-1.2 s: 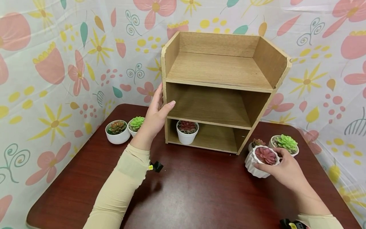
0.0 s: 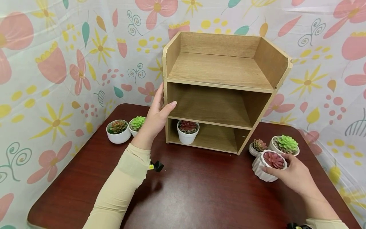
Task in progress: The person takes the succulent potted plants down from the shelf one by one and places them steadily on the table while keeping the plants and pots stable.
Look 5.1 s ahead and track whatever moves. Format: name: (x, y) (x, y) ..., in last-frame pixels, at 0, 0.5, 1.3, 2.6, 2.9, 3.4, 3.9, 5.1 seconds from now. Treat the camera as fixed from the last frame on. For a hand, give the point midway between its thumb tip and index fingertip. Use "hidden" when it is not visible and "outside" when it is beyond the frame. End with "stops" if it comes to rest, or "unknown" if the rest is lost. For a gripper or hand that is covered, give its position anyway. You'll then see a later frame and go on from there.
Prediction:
left hand: (176, 90) (176, 90) (169, 94) (189, 126) (191, 125) (195, 127) stops
right hand: (276, 162) (277, 160) (277, 147) (265, 106) stops

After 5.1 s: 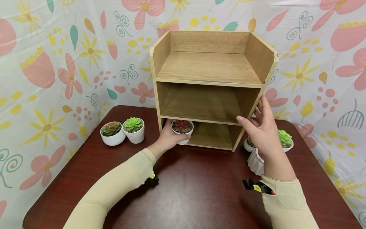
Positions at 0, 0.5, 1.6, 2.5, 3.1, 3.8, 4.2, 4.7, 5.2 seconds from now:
red succulent in smooth white pot: (182, 131) (177, 135) (140, 148) (127, 148) stops
left hand: (190, 125) (184, 132) (147, 143) (133, 143) (131, 143) stops

